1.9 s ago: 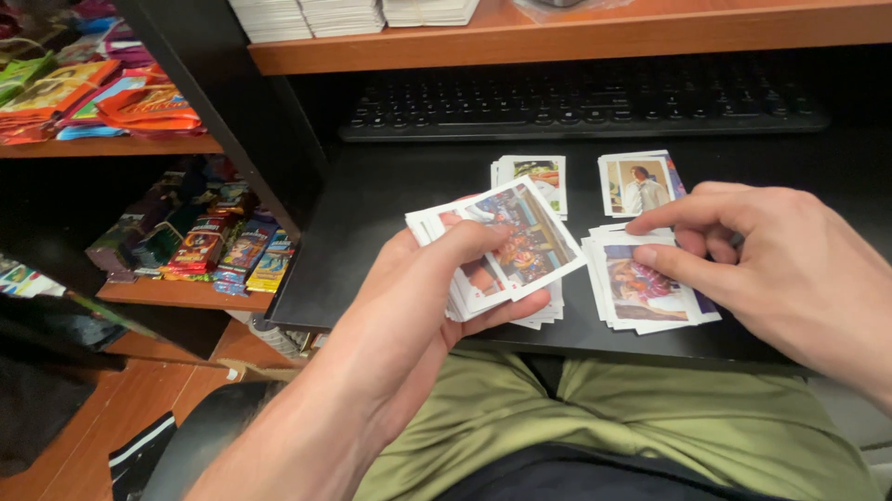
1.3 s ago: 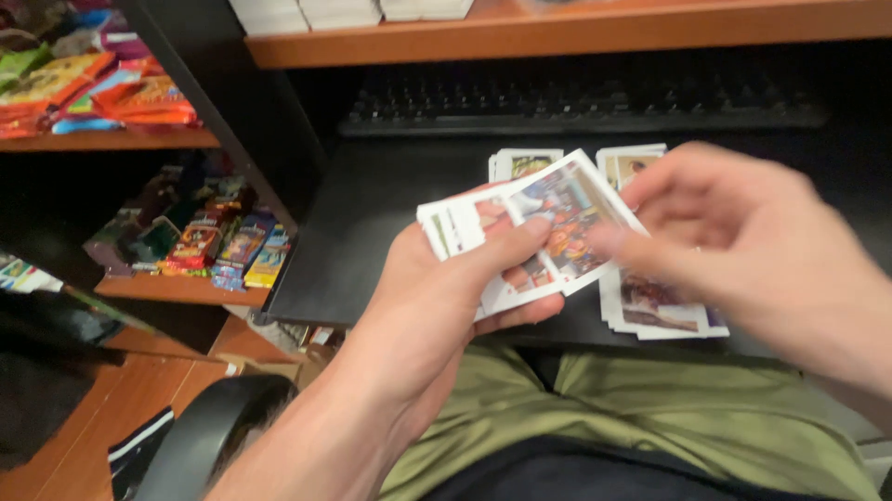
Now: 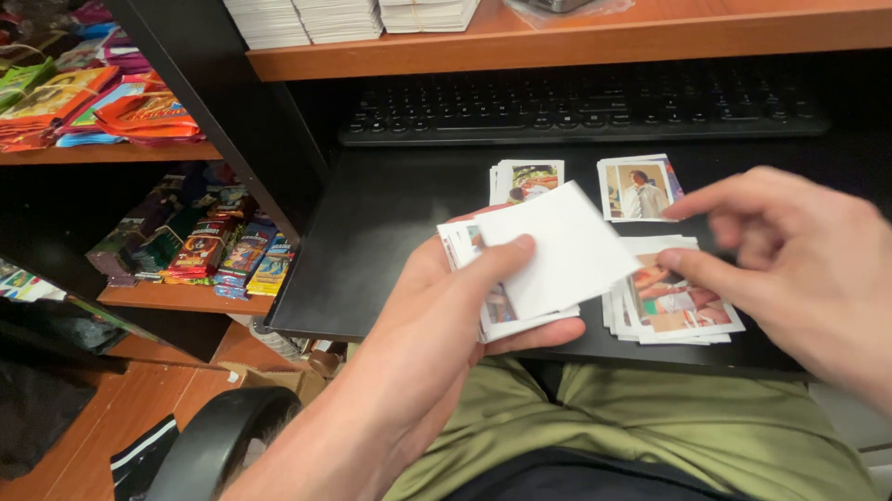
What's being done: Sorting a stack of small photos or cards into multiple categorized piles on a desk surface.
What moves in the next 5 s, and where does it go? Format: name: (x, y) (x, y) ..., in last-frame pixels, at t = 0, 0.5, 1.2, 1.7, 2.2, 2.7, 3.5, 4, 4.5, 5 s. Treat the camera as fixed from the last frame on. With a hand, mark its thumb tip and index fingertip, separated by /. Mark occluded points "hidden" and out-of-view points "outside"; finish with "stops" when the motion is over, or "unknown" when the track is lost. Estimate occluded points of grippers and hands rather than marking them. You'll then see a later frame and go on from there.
stack of photo cards: (505, 278) (496, 265) (476, 288) (465, 284) (409, 250) (405, 244) (398, 240) (444, 256) (504, 278) (420, 257)
pale card with blue and maroon figure: hidden (608, 244) (545, 253) (645, 175) (535, 169) (530, 175) (518, 189) stops
orange and beige photo card: hidden hidden hidden (513, 260) (460, 219) (480, 205) (511, 275) (511, 275) hidden hidden
card of group in orange and teal: hidden hidden hidden hidden hidden (404, 245) (435, 215) (679, 226) (654, 299) (654, 299)
dark red photo card: hidden hidden hidden hidden hidden hidden hidden (484, 247) (585, 261) (516, 290)
card of group on grass: hidden hidden hidden hidden hidden hidden hidden (415, 240) (504, 276) (457, 240)
left hand: (530, 243)/(558, 204) (579, 243)/(584, 225) (547, 241)/(562, 226) (524, 245)/(548, 242) (445, 213)/(470, 215) (462, 207)/(474, 201) (462, 200)/(465, 194) (502, 222)/(504, 214) (569, 285)/(582, 242) (449, 231)/(487, 227)
right hand: (662, 257)/(664, 216) (608, 239)/(586, 231) (615, 218)/(600, 206) (663, 203)/(674, 207) (541, 149)/(539, 133) (520, 210)/(510, 198) (544, 162)/(550, 210) (685, 199)/(665, 170) (582, 220)/(601, 242) (529, 259)/(518, 252)

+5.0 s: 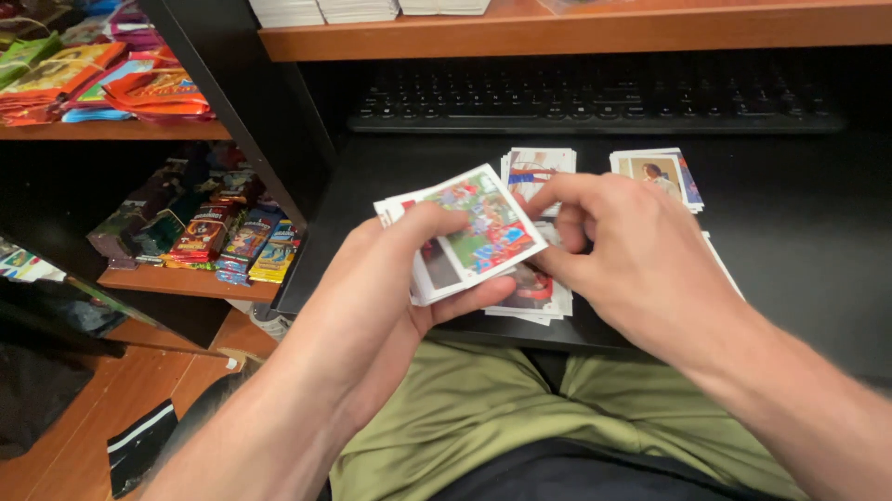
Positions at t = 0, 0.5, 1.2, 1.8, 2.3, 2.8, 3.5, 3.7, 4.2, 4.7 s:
stack of photo cards: (435, 244) (438, 251) (433, 239) (440, 235) (415, 225) (425, 225) (390, 232) (382, 227) (439, 234) (469, 238)
card of group on grass: (477, 225) (635, 153) (525, 284) (525, 284) (525, 284) hidden hidden hidden hidden hidden
dark multicolored foil card: hidden (484, 237) (499, 223) (648, 182) hidden hidden hidden hidden hidden (650, 176)
striped shirt photo card: hidden hidden (423, 225) (492, 220) (576, 203) (521, 280) (521, 280) (521, 280) hidden hidden
pink portrait card: hidden hidden hidden hidden (463, 220) (490, 192) (555, 232) (546, 236) (528, 298) (528, 298)
card of two smiling girls: hidden hidden hidden hidden hidden hidden (425, 211) (420, 208) (497, 220) (666, 249)
olive-toned group photo card: hidden hidden hidden hidden hidden hidden hidden hidden (421, 223) (511, 234)
left hand: (465, 218)/(502, 216) (496, 219)/(515, 204) (494, 221)/(497, 203) (495, 203)/(509, 199) (478, 201)/(479, 196) (473, 192)/(478, 202) (440, 194)/(455, 184) (420, 189)/(423, 195) (490, 207)/(497, 205) (530, 219)/(544, 208)
right hand: (541, 250)/(530, 243) (637, 160)/(658, 136) (534, 164)/(549, 210) (644, 155)/(663, 145) (573, 192)/(588, 167) (536, 168)/(550, 185) (550, 190)/(561, 224) (532, 198)/(521, 188) (534, 172)/(548, 209) (661, 224)/(658, 194)

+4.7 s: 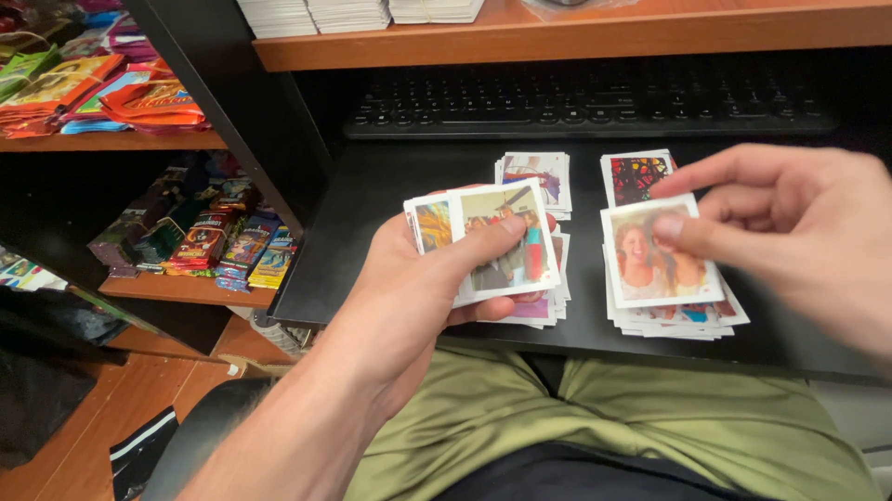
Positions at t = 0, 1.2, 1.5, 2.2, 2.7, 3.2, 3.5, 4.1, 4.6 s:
stack of photo cards: (463, 244) (450, 240) (446, 241) (450, 238) (422, 230) (410, 242) (410, 234) (443, 242) (461, 245)
card of two smiling girls: (661, 252) (652, 276) (649, 282) (649, 282) (649, 282) (649, 282) (649, 282) (649, 282) hidden
olive-toned group photo card: (503, 239) (517, 296) (517, 296) (517, 296) hidden hidden hidden hidden hidden
white and turquoise card: hidden (492, 220) (644, 137) (633, 155) (623, 173) stops
golden hair photo card: hidden (429, 222) (463, 235) (570, 172) (525, 278) (515, 290) hidden hidden hidden
card of two people on orange background: hidden hidden hidden (481, 231) (444, 213) (547, 221) (515, 280) (518, 293) (518, 293)
purple stage group card: hidden hidden hidden hidden hidden (431, 235) (437, 221) (675, 208) (643, 288)
colorful holographic card: hidden hidden hidden hidden hidden hidden hidden (460, 237) (500, 224)
left hand: (522, 224)/(537, 212) (512, 223)/(519, 211) (485, 217)/(499, 213) (505, 219)/(517, 204) (466, 204)/(478, 184) (448, 217)/(453, 220) (451, 200)/(458, 215) (493, 214)/(510, 205) (522, 211)/(535, 200)
right hand: (655, 227)/(651, 197) (503, 258)/(529, 253) (660, 149)/(667, 144) (575, 202)/(573, 189) (509, 269)/(506, 239) (563, 189)/(563, 183) (523, 243)/(541, 242) (670, 178)/(643, 150) (627, 205)/(639, 204)

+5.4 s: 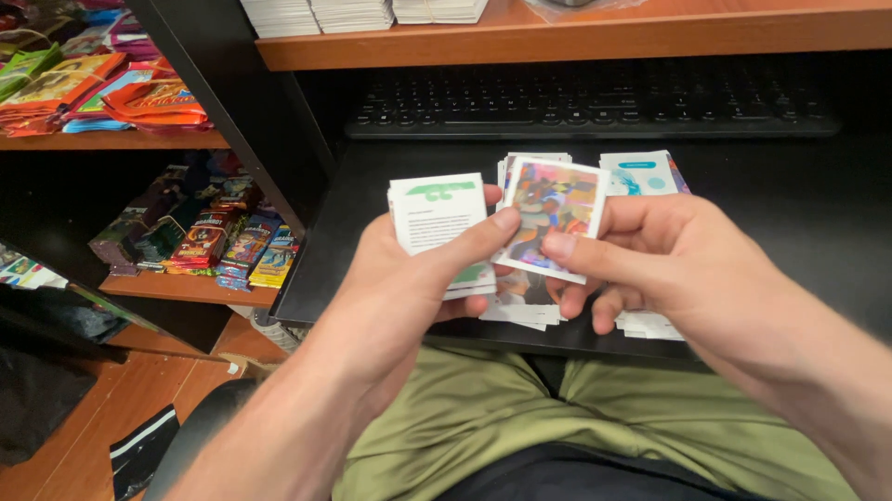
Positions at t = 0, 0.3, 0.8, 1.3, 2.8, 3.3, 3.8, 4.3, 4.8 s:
stack of photo cards: (443, 234) (438, 239) (413, 234) (413, 238) (450, 250) (433, 236) (420, 233) (457, 246) (462, 245)
colorful holographic card: (552, 218) (543, 231) (522, 238) (538, 192) (533, 275) hidden hidden hidden hidden
white and green text card: (443, 230) (438, 236) (413, 232) (413, 236) hidden hidden hidden hidden (629, 181)
teal and orange photo card: hidden hidden hidden hidden (592, 178) (515, 292) (515, 292) hidden hidden
group portrait card with pink top: hidden hidden hidden hidden (459, 253) (471, 222) (549, 244) (546, 281) (546, 281)
card of singer in red: hidden hidden hidden hidden hidden hidden (430, 231) (495, 241) (659, 278)
left hand: (511, 214)/(505, 198) (508, 232)/(512, 217) (480, 214)/(481, 202) (475, 219)/(471, 206) (489, 227)/(521, 229) (481, 214)/(485, 213) (467, 207)/(451, 195) (523, 243)/(524, 226) (522, 227)/(537, 220)
right hand: (549, 247)/(547, 274) (555, 215)/(543, 257) (529, 220)/(531, 267) (539, 245)/(524, 225) (602, 163)/(620, 156) (534, 185)/(555, 222) (547, 216)/(529, 202) (496, 206)/(528, 225) (652, 247)/(661, 232)

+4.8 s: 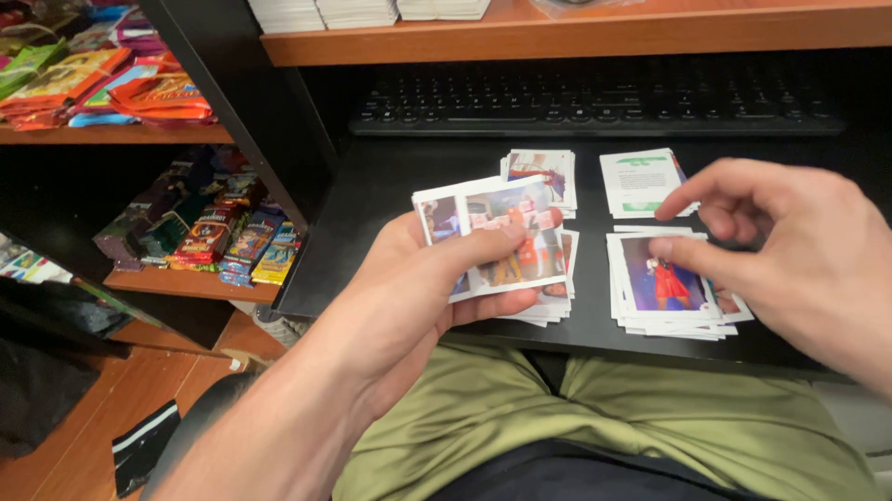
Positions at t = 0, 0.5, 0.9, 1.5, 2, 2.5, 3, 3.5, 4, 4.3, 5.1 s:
stack of photo cards: (467, 239) (473, 248) (488, 247) (504, 260) (522, 237) (476, 223) (449, 210) (436, 183) (425, 187) (426, 212) (427, 215)
card of dancers in yellow and red: (511, 237) (650, 198) (654, 274) stops
dark blue stage card: hidden (482, 246) (519, 244) (636, 188) (634, 178) stops
card of man in pale shirt: hidden hidden hidden (529, 259) (564, 232) (638, 190) (521, 266) stops
dark card with blue and yellow performer: hidden hidden hidden hidden hidden (491, 221) (491, 200) (608, 131) (543, 178) hidden hidden
card of singer in yellow dress: hidden hidden hidden hidden hidden hidden hidden (482, 170) (477, 175) (525, 149) (527, 180)
blonde woman portrait card: hidden hidden hidden hidden hidden hidden hidden hidden (397, 159) (419, 197) (583, 119)
left hand: (528, 221)/(542, 215) (514, 227)/(547, 224) (551, 230)/(554, 218) (551, 229)/(567, 226) (582, 211)/(580, 206) (516, 201)/(548, 200) (476, 181)/(501, 179) (472, 144)/(487, 152) (475, 174)/(470, 161) (442, 202)/(454, 206) (458, 186)/(475, 189)
right hand: (657, 244)/(666, 229) (661, 183)/(657, 154) (614, 197)/(623, 211) (644, 182)/(656, 136) (620, 197)/(621, 219) (654, 183)/(654, 141) (561, 172)/(586, 208) (630, 136)/(651, 121) (527, 159)/(535, 143) (524, 149)/(527, 151) (595, 127)/(610, 125)

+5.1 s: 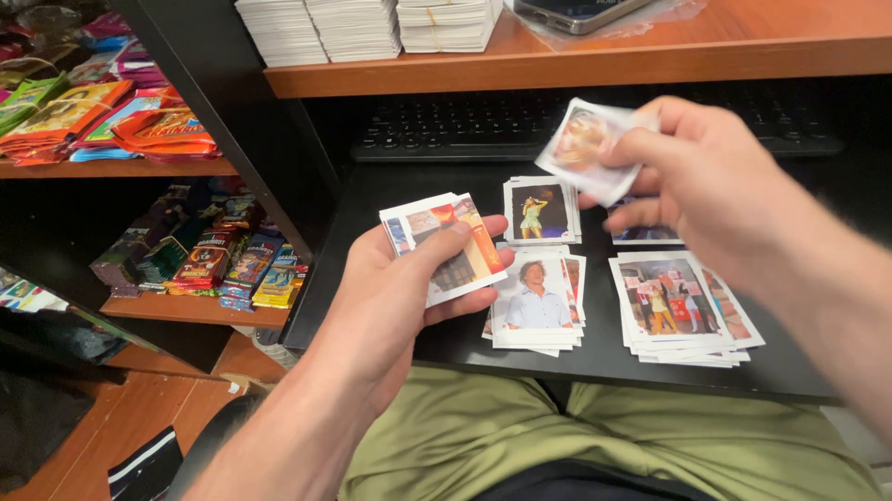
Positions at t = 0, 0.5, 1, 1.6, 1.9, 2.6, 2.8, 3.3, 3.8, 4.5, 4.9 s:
stack of photo cards: (439, 248) (433, 248) (421, 248) (434, 247) (472, 246) (467, 245) (474, 246) (468, 260) (443, 257) (432, 253) (442, 253)
card of man in pale shirt: (535, 296) (535, 296) (536, 310) stops
blonde woman portrait card: (592, 150) (538, 202) (546, 204) (546, 204) (546, 204) (546, 204) (546, 204) (546, 204) hidden hidden hidden
orange and gray scene card: (453, 248) (448, 247) (435, 246) (466, 240) (545, 216) (681, 172) (648, 210) (643, 220) stops
teal card of two girls: hidden hidden hidden hidden (461, 239) (491, 234) (506, 237) (608, 152) (543, 205) hidden hidden
dark card of performer with raised arm: hidden hidden hidden hidden hidden hidden hidden (479, 255) (468, 253) (540, 212) (540, 212)
bright blue and green photo card: hidden hidden hidden hidden hidden hidden hidden hidden hidden (469, 243) (571, 151)
left hand: (471, 220)/(486, 219) (444, 223)/(475, 220) (426, 225)/(462, 221) (458, 238)/(490, 219) (533, 232)/(535, 210) (507, 223)/(519, 216) (508, 217)/(526, 212) (489, 238)/(525, 224) (474, 242)/(485, 233) (475, 233)/(478, 229) (464, 232)/(484, 220)
right hand: (601, 154)/(617, 152) (540, 187)/(556, 187) (526, 371)/(537, 311) (543, 363)/(541, 301) (578, 251)/(590, 243) (679, 150)/(675, 129) (647, 193)/(648, 176) (611, 182)/(625, 166) (526, 187)/(544, 167) (522, 168)/(552, 187) (584, 164)/(606, 159)

